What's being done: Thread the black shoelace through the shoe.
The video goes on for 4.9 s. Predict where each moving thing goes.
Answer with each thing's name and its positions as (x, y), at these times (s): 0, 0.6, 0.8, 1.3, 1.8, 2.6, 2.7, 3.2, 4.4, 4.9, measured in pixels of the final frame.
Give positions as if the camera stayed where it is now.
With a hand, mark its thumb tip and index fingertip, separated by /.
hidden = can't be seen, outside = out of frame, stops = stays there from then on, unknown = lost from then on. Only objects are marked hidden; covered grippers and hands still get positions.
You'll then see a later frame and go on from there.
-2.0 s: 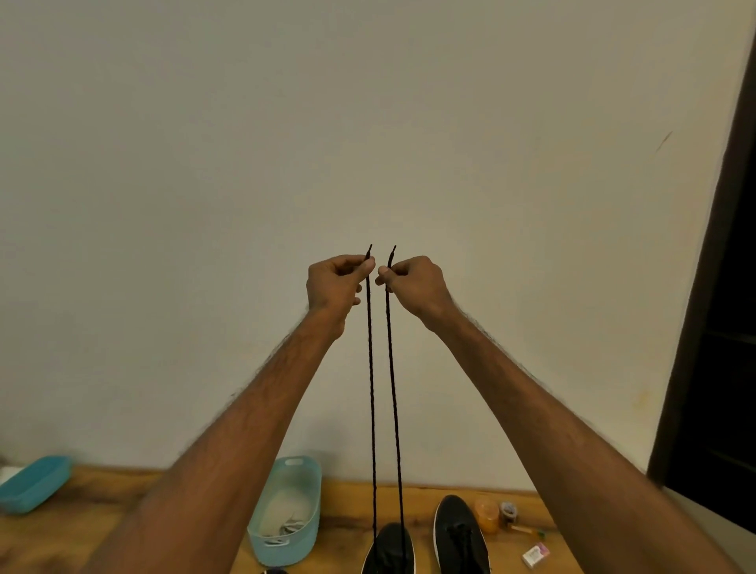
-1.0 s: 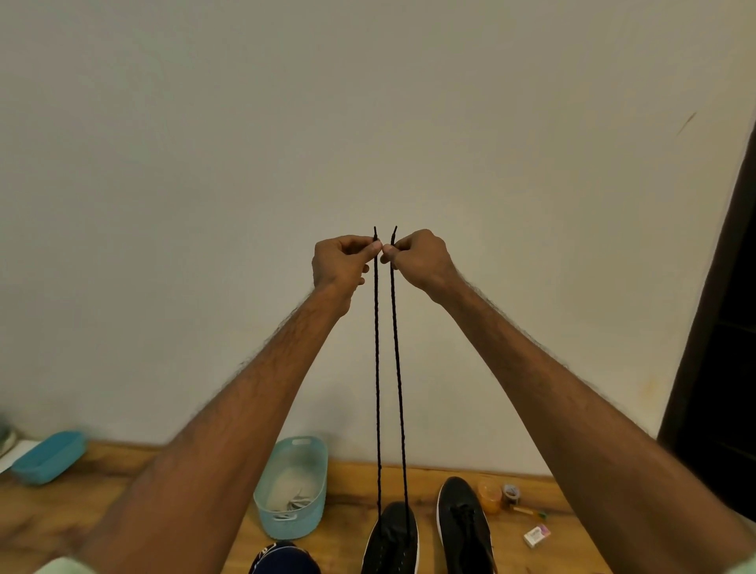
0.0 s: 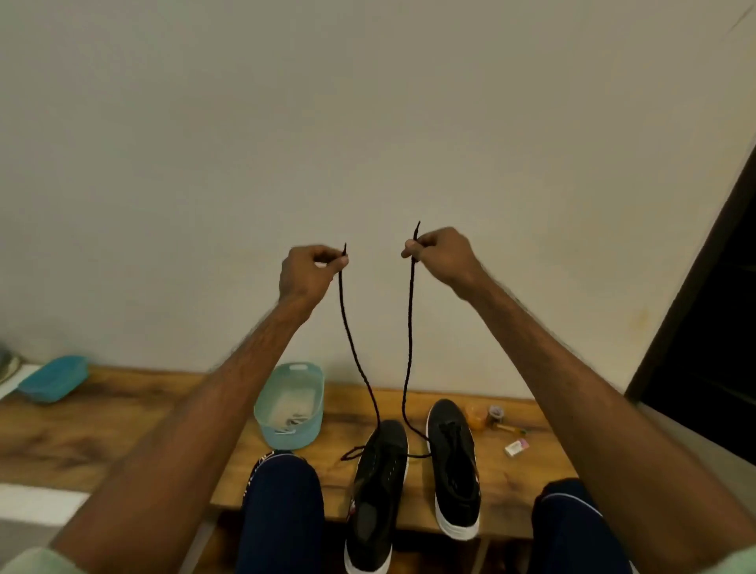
black shoelace: (408, 373) (387, 453) (387, 452) (393, 438) (407, 436) (379, 441) (378, 442) stops
black sneaker with white sole: (377, 495) (375, 493) (377, 490) (380, 481) (380, 481) (382, 472) stops
left hand: (347, 265)/(342, 264) (354, 472)/(350, 475) (361, 476)/(356, 480) (348, 454)/(340, 449) (371, 450)/(356, 443) (359, 449)/(370, 451) (360, 449)/(371, 451) (360, 449)/(369, 446) (354, 428)/(355, 432) (374, 447)/(374, 442)
right hand: (408, 249)/(403, 262) (394, 463)/(386, 477) (395, 467)/(386, 478) (419, 451)/(407, 459) (414, 417)/(409, 418) (383, 443)/(382, 443) (382, 445)/(381, 446) (380, 446)/(379, 447) (378, 450)/(390, 459) (382, 459)/(389, 466)

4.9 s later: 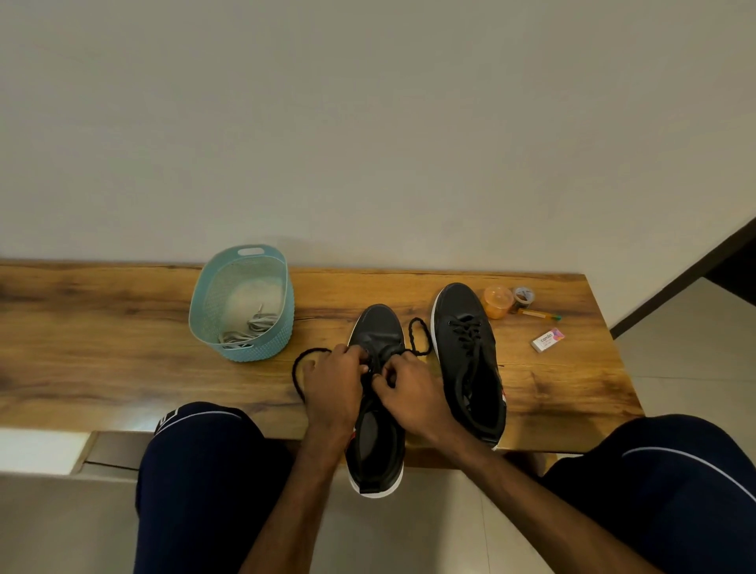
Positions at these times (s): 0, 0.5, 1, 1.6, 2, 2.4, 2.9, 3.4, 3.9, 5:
black shoelace: (366, 359) (354, 355) (347, 343) (348, 356) (338, 344) (335, 348) (330, 367) (298, 385) (323, 381) (329, 374)
left hand: (363, 358)/(363, 349) (328, 324)/(325, 324) (335, 329)/(341, 330) (358, 349)/(354, 352) (361, 350)/(345, 347) (331, 315)/(335, 318) (339, 382)/(323, 376) (351, 351)/(343, 353) (334, 300)/(356, 298) (333, 323)/(338, 293)
right hand: (374, 374)/(383, 383) (373, 376)/(384, 380) (372, 376)/(385, 380) (372, 375)/(385, 379) (371, 376)/(385, 379) (372, 375)/(384, 377) (373, 375)/(383, 378) (373, 375)/(384, 375) (341, 357)/(338, 330) (400, 318)/(396, 308)

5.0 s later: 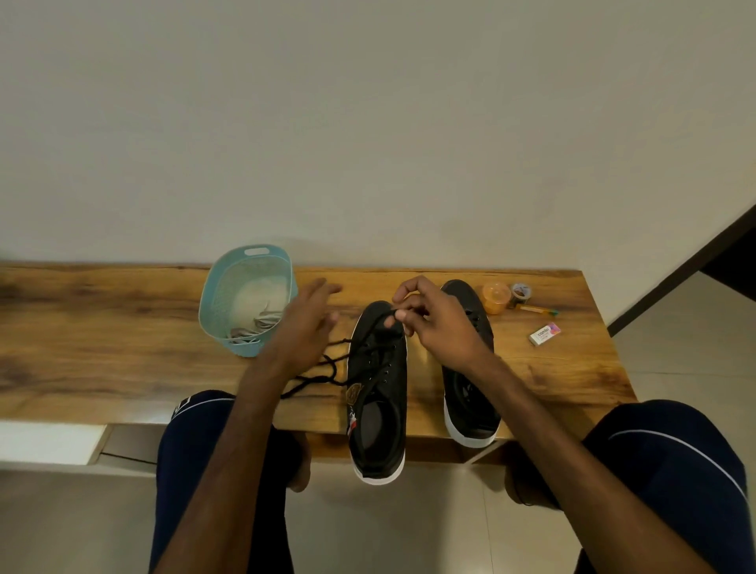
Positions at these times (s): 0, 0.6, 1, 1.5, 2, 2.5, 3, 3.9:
black shoelace: (333, 365) (328, 358) (330, 373) (337, 383) (331, 384) (308, 379) (314, 379) (318, 376)
left hand: (336, 318)/(341, 289) (324, 299)/(341, 288) (354, 309)/(369, 309) (381, 322)/(394, 309) (369, 305)/(372, 313) (380, 316)/(377, 323) (392, 337)/(390, 338) (391, 348)/(396, 353)
right hand: (399, 312)/(396, 302) (368, 359)/(358, 354) (381, 335)/(385, 305) (389, 320)/(396, 317) (392, 352)/(379, 346) (380, 356)/(385, 343) (409, 353)/(404, 360) (402, 350)/(404, 351)

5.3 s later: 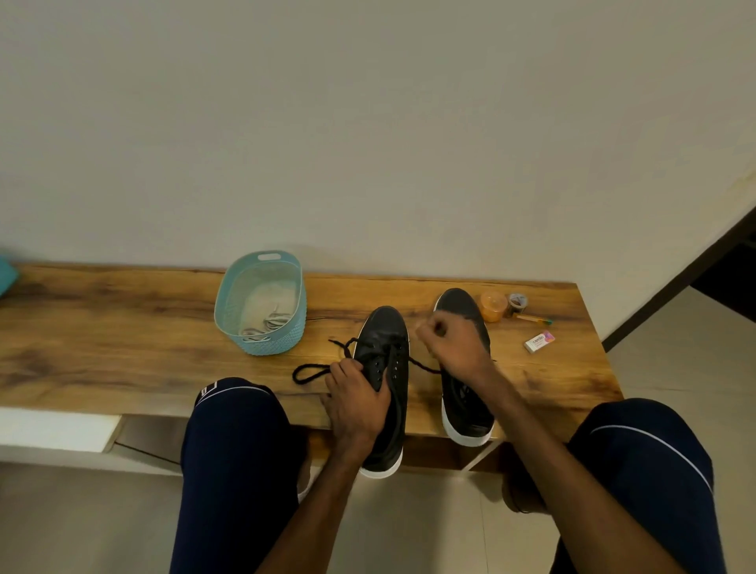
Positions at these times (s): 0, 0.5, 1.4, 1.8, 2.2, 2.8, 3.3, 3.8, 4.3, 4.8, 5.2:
black shoelace: (352, 355) (366, 354) (409, 351) (377, 351) (367, 355) (365, 356) (336, 359) (342, 365) (345, 356) (345, 363) (355, 353)
left hand: (385, 374)/(360, 366) (385, 366)/(362, 367) (349, 361)/(355, 357) (347, 362)/(359, 357) (351, 360)/(361, 357) (352, 350)/(355, 350) (369, 365)/(362, 370) (342, 318)/(339, 327) (324, 319)/(339, 331) (337, 376)/(328, 375) (351, 348)/(345, 355)
right hand: (416, 333)/(418, 340) (434, 308)/(433, 318) (430, 308)/(420, 304) (388, 344)/(386, 345) (368, 356)/(372, 355) (372, 362)/(383, 357) (378, 373)/(405, 335) stops

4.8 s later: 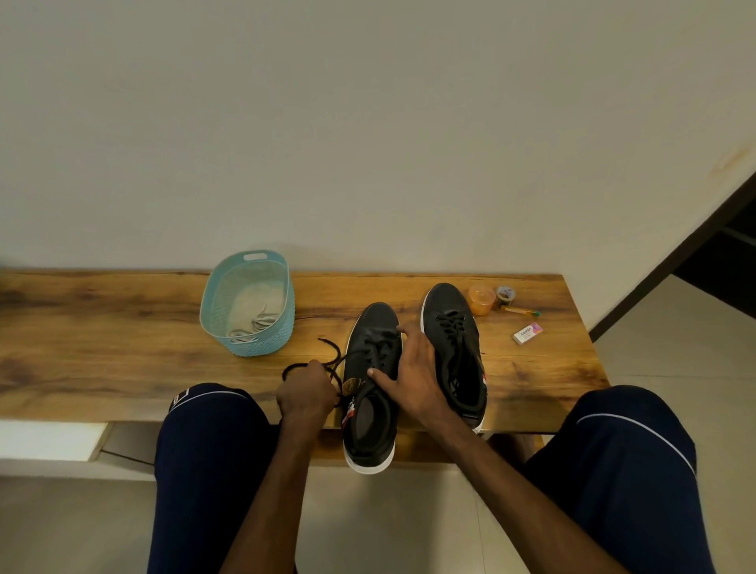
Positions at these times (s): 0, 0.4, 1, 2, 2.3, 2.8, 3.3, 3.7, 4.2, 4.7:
black shoelace: (334, 361) (345, 351) (318, 363) (343, 363) (349, 360) (346, 364) (317, 370) (321, 371) (320, 371) (379, 352)
left hand: (327, 374)/(318, 374) (340, 346)/(335, 353) (316, 294)/(335, 292) (362, 317)/(367, 333) (373, 325)/(387, 313) (349, 325)/(362, 323) (373, 348)/(374, 352) (384, 351)/(383, 358) (379, 359)/(384, 354) (381, 374)/(333, 345)
right hand: (368, 371)/(396, 330) (368, 371)/(394, 328) (330, 349)/(324, 328) (389, 320)/(387, 317) (387, 323)/(391, 315) (371, 402)/(385, 364) (400, 363)/(394, 356) (404, 364)/(393, 354) (394, 350)/(393, 353) (413, 310)/(407, 308)

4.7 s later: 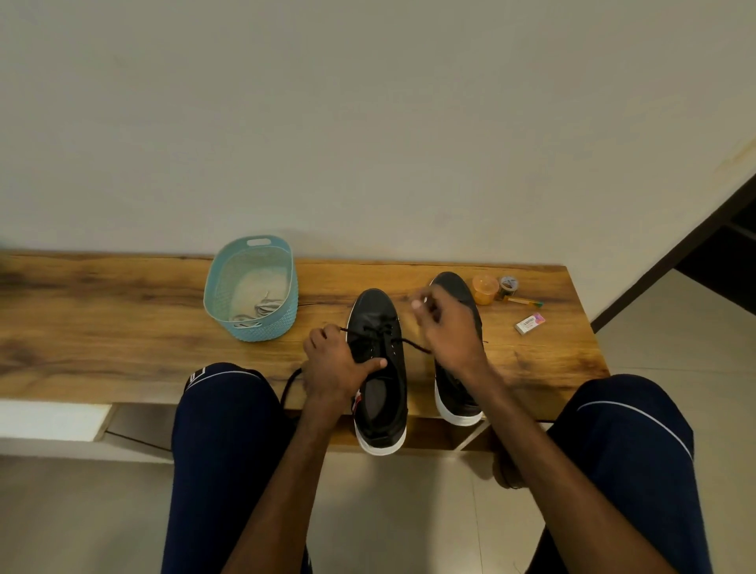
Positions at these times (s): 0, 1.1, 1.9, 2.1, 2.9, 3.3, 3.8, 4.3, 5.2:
black shoelace: (384, 338) (379, 344) (406, 338) (406, 340) (368, 346) (367, 347) (360, 341) (348, 349) (342, 358)
left hand: (384, 360)/(337, 331) (386, 364)/(349, 350) (355, 346)/(354, 349) (351, 346)/(354, 344) (344, 351)/(357, 344) (351, 342)/(363, 347) (327, 323)/(336, 324) (354, 348)/(352, 358) (327, 391)/(313, 384)
right hand: (418, 297)/(413, 295) (400, 327)/(400, 336) (440, 319)/(433, 311) (426, 338)/(427, 337) (369, 345)/(371, 345) (368, 346)/(372, 348) (361, 355)/(374, 347) (372, 361)/(393, 327) (373, 364)/(400, 322)

